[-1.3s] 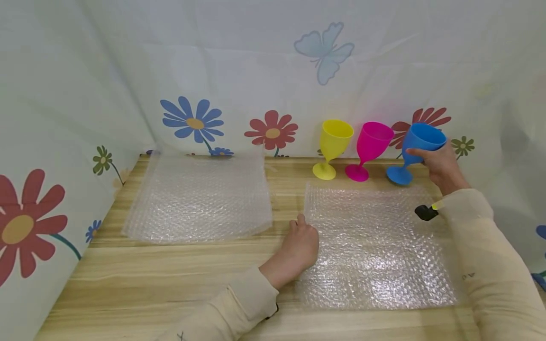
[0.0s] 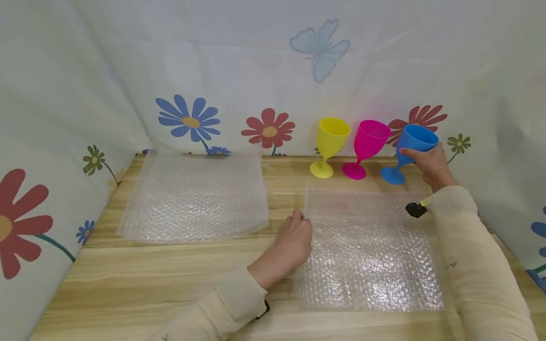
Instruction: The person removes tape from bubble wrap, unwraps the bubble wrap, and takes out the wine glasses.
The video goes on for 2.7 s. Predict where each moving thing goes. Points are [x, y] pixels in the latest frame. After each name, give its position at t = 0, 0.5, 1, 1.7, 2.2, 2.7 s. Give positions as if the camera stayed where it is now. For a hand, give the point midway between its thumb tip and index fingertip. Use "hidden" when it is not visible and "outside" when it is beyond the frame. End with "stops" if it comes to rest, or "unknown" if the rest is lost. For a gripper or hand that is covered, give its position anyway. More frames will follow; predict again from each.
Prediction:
clear bubble wrap sheet: [369, 244] [368, 248] [364, 250] [341, 236] [308, 209] [258, 193]
left hand: [298, 234] [303, 221] [307, 213] [287, 197] [251, 182] [194, 163]

